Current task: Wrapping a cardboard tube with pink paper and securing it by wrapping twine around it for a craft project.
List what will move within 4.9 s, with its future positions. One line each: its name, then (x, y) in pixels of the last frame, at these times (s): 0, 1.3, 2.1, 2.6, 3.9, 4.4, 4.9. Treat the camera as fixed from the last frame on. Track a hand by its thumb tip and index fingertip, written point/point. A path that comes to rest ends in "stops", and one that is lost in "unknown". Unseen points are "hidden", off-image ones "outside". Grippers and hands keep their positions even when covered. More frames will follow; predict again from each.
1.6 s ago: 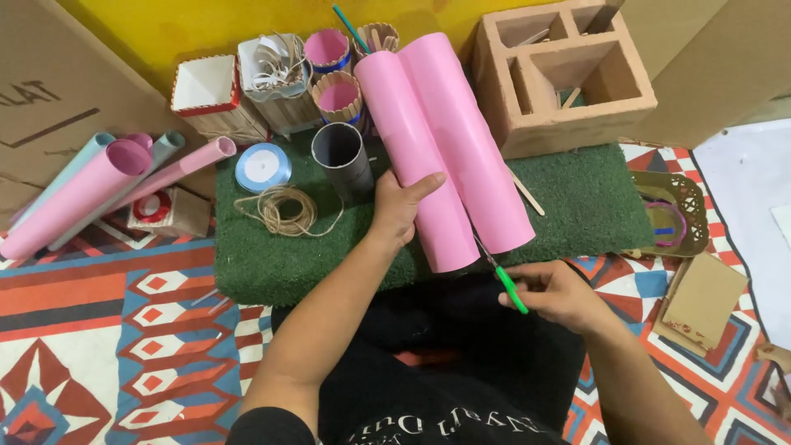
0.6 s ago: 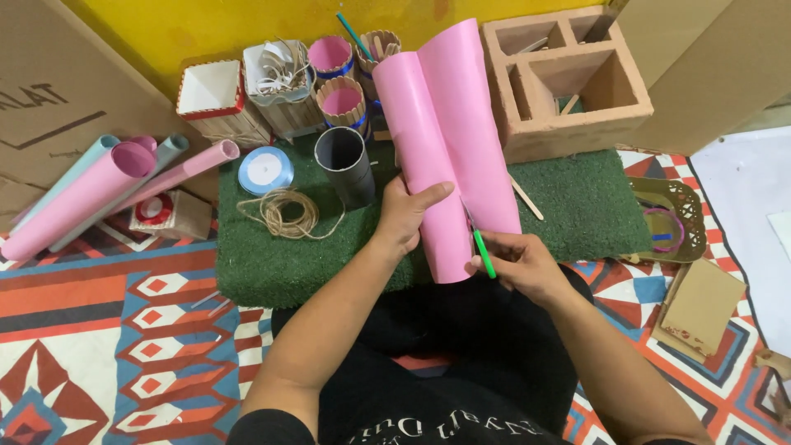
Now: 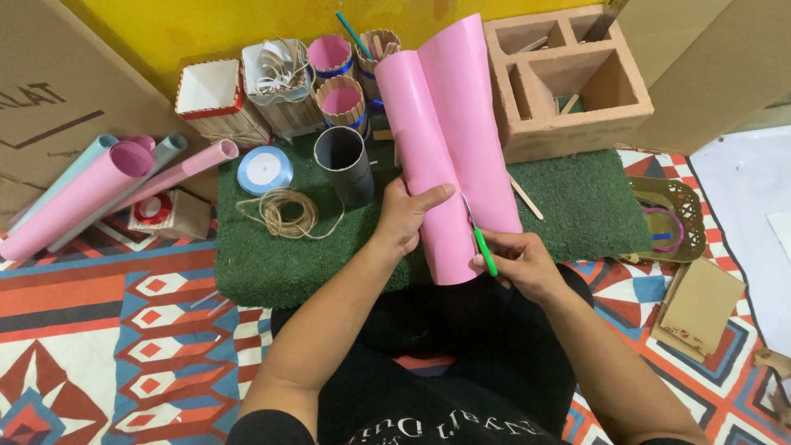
pink paper sheet: (426, 167) (428, 174) (425, 177) (426, 180) (426, 185) (429, 193) (431, 197)
pink paper sheet: (473, 131) (471, 135) (468, 134) (469, 138) (470, 135) (471, 143) (474, 149)
green-handled scissors: (480, 241) (467, 234) (468, 229) (468, 230) (465, 217) stops
left hand: (456, 189)/(435, 173) (446, 203)/(433, 183) (432, 174)/(416, 163) (439, 181)/(421, 166) (440, 177)/(422, 164) (437, 181)/(421, 167) (439, 184)/(423, 170)
right hand: (475, 262)/(472, 230) (464, 252)/(463, 223) (465, 254)/(464, 223) (462, 252)/(462, 223) (459, 237)/(460, 210) stops

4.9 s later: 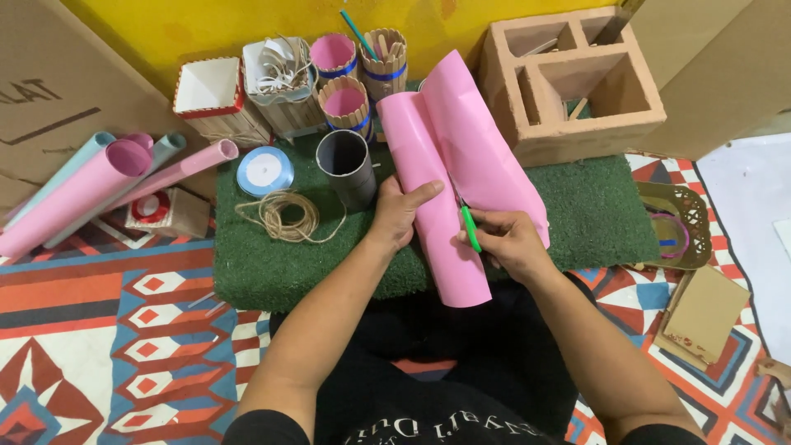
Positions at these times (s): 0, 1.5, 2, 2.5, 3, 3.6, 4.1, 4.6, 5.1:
pink paper sheet: (435, 199) (433, 207) (434, 211) (435, 216) (436, 219) (438, 221) (440, 229) stops
pink paper sheet: (480, 151) (484, 155) (489, 158) (490, 159) (495, 165) (496, 165) (499, 169) (503, 173) (507, 173)
left hand: (444, 187)/(428, 171) (436, 185)/(424, 168) (439, 192)/(426, 171) (430, 179)/(417, 164) (434, 184)/(420, 168) (436, 186)/(424, 170) (430, 178)/(419, 166) (434, 183)/(419, 168) (436, 185)/(422, 171)

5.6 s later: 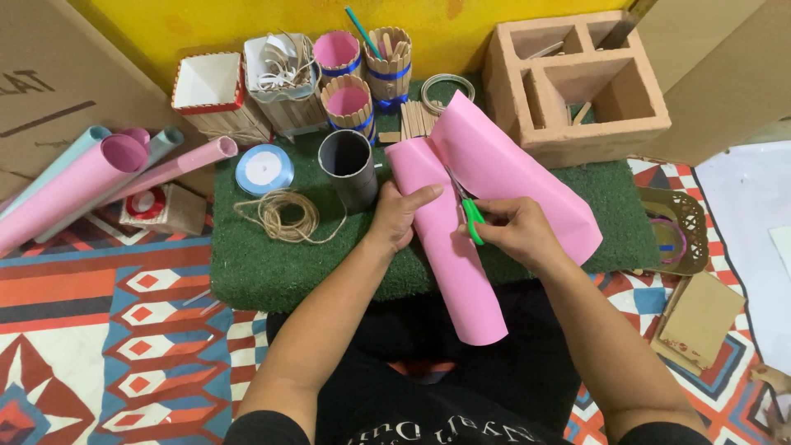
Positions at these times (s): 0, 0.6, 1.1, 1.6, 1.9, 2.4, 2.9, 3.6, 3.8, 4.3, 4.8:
pink paper sheet: (446, 240) (455, 251) (454, 251) (461, 254) (460, 253) (462, 256) (464, 260) (464, 259) (466, 261) (467, 265) (467, 267)
pink paper sheet: (515, 176) (524, 183) (527, 188) (528, 186) (530, 186) (531, 186) (537, 184) (541, 184) stops
left hand: (442, 191)/(427, 172) (432, 178)/(421, 164) (438, 185)/(425, 166) (437, 188)/(425, 169) (440, 190)/(426, 172) (440, 190)/(428, 175) (442, 194)/(430, 178) (444, 192)/(429, 176) (444, 193)/(430, 177) stops

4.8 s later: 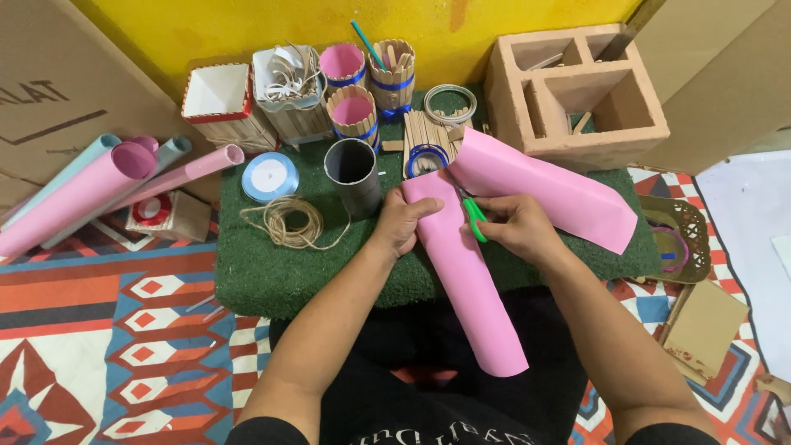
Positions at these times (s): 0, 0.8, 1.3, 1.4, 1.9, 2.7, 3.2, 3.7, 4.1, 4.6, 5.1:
pink paper sheet: (466, 272) (464, 274) (457, 264) (458, 269) (439, 284) (447, 282) (444, 284) (470, 266) (479, 260) stops
pink paper sheet: (543, 189) (548, 188) (548, 188) (548, 188) (548, 188) (548, 188) (555, 195) (626, 155) (565, 189) (607, 130) (637, 87)
green-handled scissors: (470, 208) (464, 203) (495, 218) (492, 215) (471, 217) (474, 222) (495, 221) stops
left hand: (441, 204)/(433, 188) (441, 204)/(433, 187) (434, 194)/(423, 180) (431, 191)/(422, 181) (430, 187)/(424, 187) (426, 184)/(423, 182) (420, 193)/(422, 178) (419, 183)/(429, 175) (423, 188)/(422, 176) (423, 180)/(422, 175) (419, 176)/(422, 175)
right hand: (474, 228)/(468, 203) (465, 220)/(463, 199) (496, 242)/(509, 217) (502, 237)/(512, 225) (493, 228)/(493, 223) (499, 219)/(487, 217) (523, 212)/(546, 172) (611, 170)/(614, 146) (563, 208)/(575, 178) (618, 144)/(631, 133) (646, 88)/(653, 80)

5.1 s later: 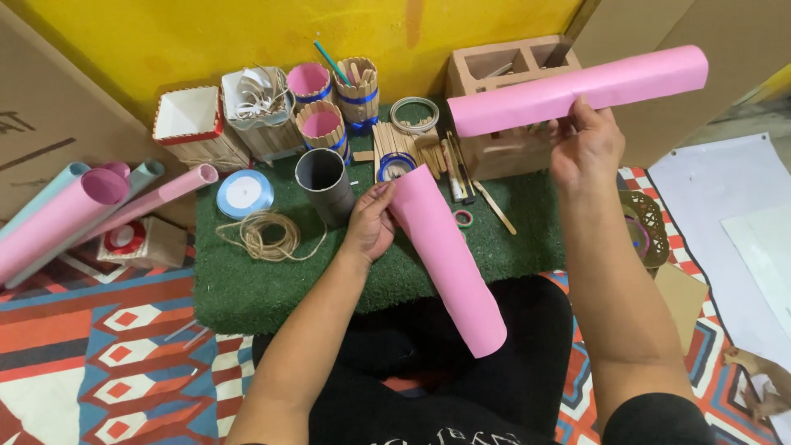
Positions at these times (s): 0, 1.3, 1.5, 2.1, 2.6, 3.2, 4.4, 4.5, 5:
pink paper sheet: (450, 261) (449, 262) (449, 258) (466, 230) (450, 224) (420, 229) (429, 220) (428, 221) (418, 220)
pink paper sheet: (577, 93) (535, 93) stops
gray tube: (328, 187) (328, 187) (328, 187) (328, 187) (330, 192) (349, 200) (354, 193) stops
left hand: (389, 185)/(392, 185) (399, 196)/(395, 184) (404, 199)/(395, 179) (364, 217)/(310, 210) (350, 209)/(329, 187) (357, 217)/(354, 190) (350, 211)/(356, 191) stops
right hand: (586, 94)/(591, 87) (420, 227)/(427, 199) (421, 216)/(435, 192) (446, 194)/(443, 174) (421, 198)/(429, 187) (386, 202)/(395, 189) (376, 224)/(384, 181) stops

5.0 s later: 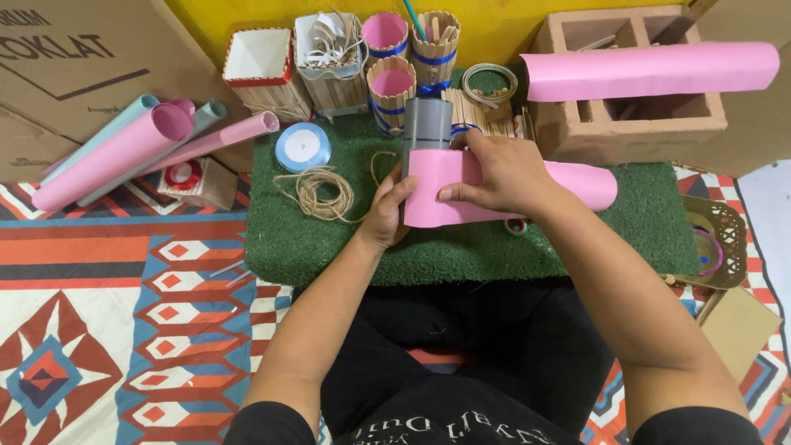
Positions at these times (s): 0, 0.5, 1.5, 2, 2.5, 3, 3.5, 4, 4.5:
pink paper sheet: (488, 198) (476, 194) (473, 196) (469, 199) stops
left hand: (415, 178)/(426, 152) (402, 176)/(419, 151) (388, 164)/(426, 148) (401, 163)/(426, 157) (397, 160)/(427, 154) (396, 160)/(410, 161) (406, 163)/(418, 145) stops
right hand: (442, 194)/(459, 146) (432, 195)/(453, 147) (421, 189)/(455, 152) (427, 196)/(455, 151) (425, 201)/(449, 157) (419, 194)/(447, 163) (427, 189)/(455, 151) stops

